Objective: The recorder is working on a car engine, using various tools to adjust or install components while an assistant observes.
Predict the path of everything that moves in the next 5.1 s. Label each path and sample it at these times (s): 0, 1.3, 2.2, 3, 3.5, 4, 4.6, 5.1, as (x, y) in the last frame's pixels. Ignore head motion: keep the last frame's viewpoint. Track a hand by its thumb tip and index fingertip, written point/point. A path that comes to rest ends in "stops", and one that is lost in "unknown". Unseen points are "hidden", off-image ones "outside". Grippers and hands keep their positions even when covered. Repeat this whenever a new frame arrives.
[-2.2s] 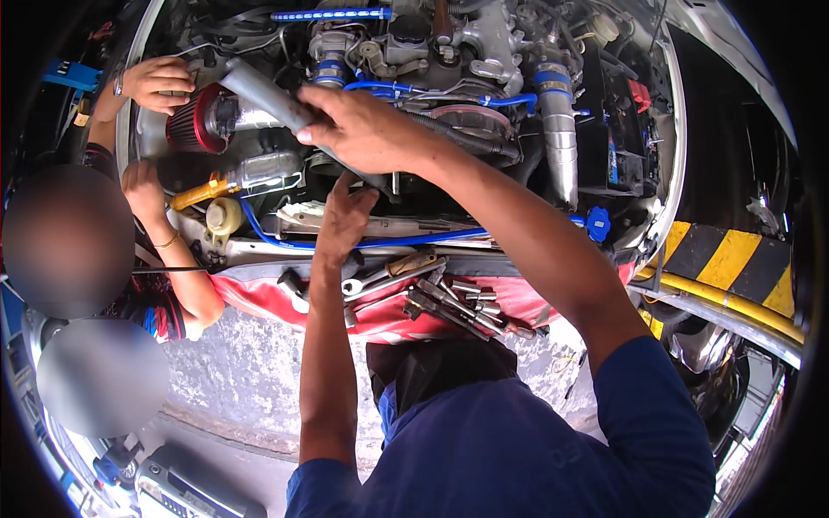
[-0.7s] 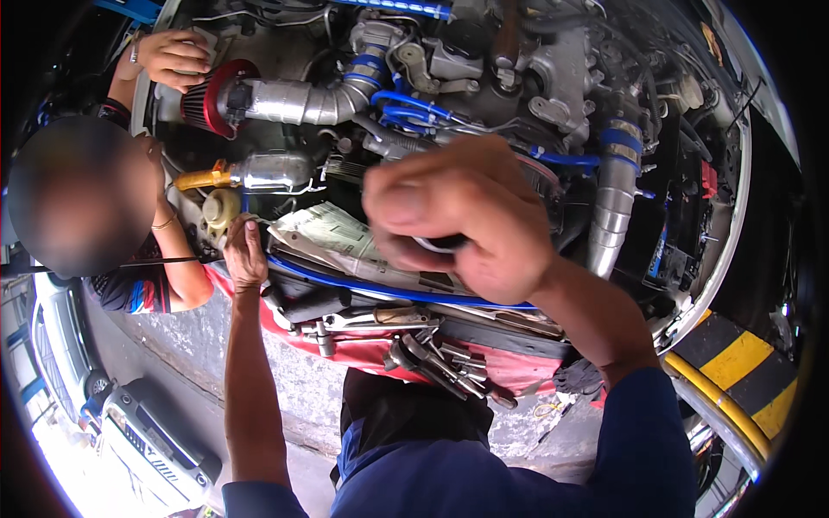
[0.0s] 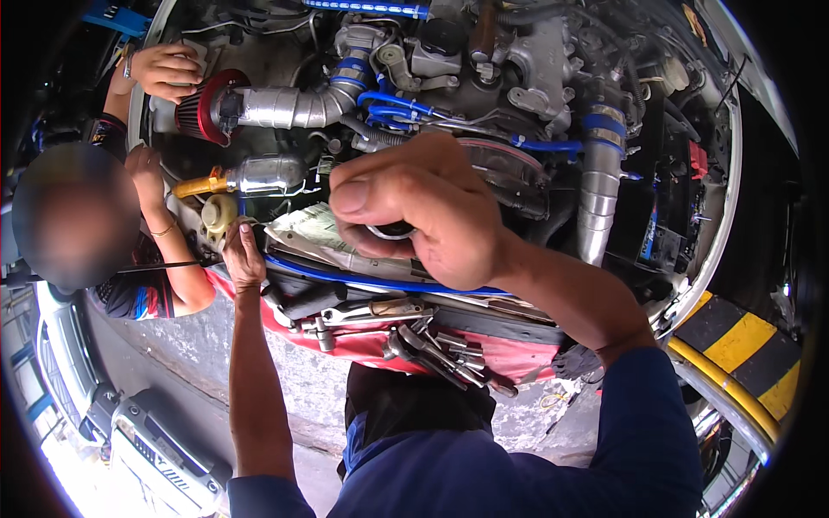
gray metal extension pipe: (391, 233) (405, 192) (326, 209) (326, 243) (384, 225) (425, 191) (478, 206) (487, 216)
left hand: (245, 223)/(251, 218) (417, 232)/(400, 199) (336, 214)/(328, 181) (187, 200)/(213, 166) (353, 209)/(345, 191) (442, 192)/(431, 171) (478, 268)/(433, 262) (476, 292)/(435, 296)
right hand: (351, 191)/(356, 245) (439, 143)/(392, 177) (391, 211)/(395, 227) (389, 211)/(407, 214) (397, 203)/(394, 224) (395, 199)/(390, 224) (384, 205)/(384, 222) (387, 209)/(384, 213)

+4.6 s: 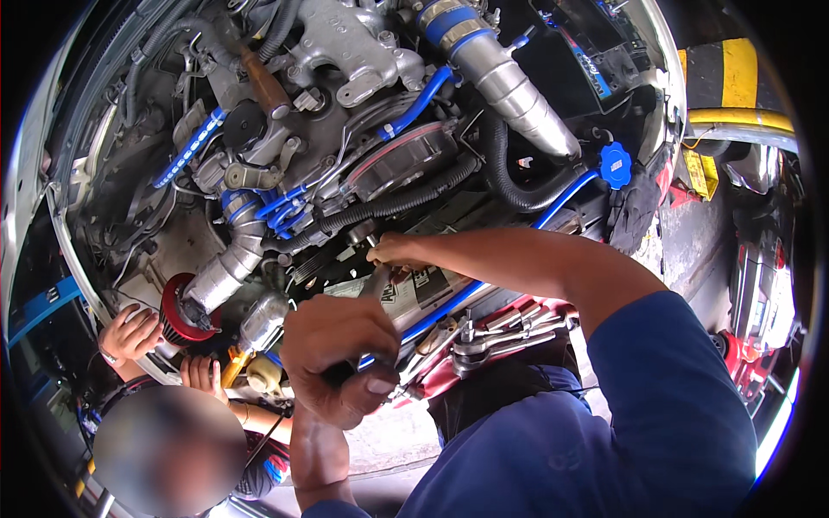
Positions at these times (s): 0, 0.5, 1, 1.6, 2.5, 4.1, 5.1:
gray metal extension pipe: (372, 293) (384, 300) (460, 248) (321, 379) (298, 334) (432, 270) (489, 254)
steel socket wrench: (372, 241) (369, 241) (390, 218) (379, 233) (377, 235) (364, 243) (369, 237)
left hand: (399, 378)/(386, 360) (411, 400)/(393, 409) (489, 336)/(468, 360) (210, 436)/(266, 446) (186, 380)/(210, 382) (483, 391)/(441, 411) (513, 368)/(493, 385)
right hand: (363, 255)/(375, 266) (370, 252)/(372, 255) (402, 220)/(400, 218) (371, 251)/(382, 260) (366, 246)/(384, 256) (367, 248)/(366, 244) (371, 264)/(371, 265)

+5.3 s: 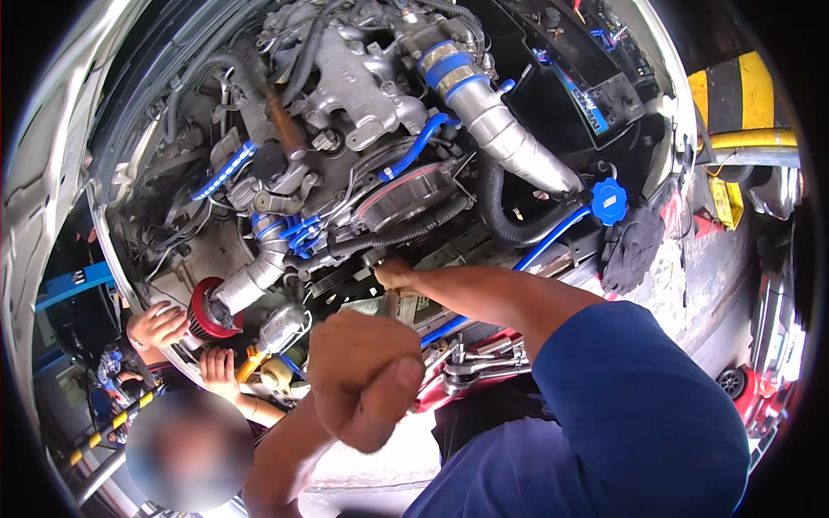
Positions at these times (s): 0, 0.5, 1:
gray metal extension pipe: (387, 307) (343, 374) (314, 419)
steel socket wrench: (377, 260) (400, 238) (408, 257)
left hand: (422, 370)/(416, 385) (465, 354)/(456, 372) (180, 476)/(224, 484)
right hand: (384, 270)/(381, 264) (394, 250)/(391, 254) (404, 273)/(422, 273)

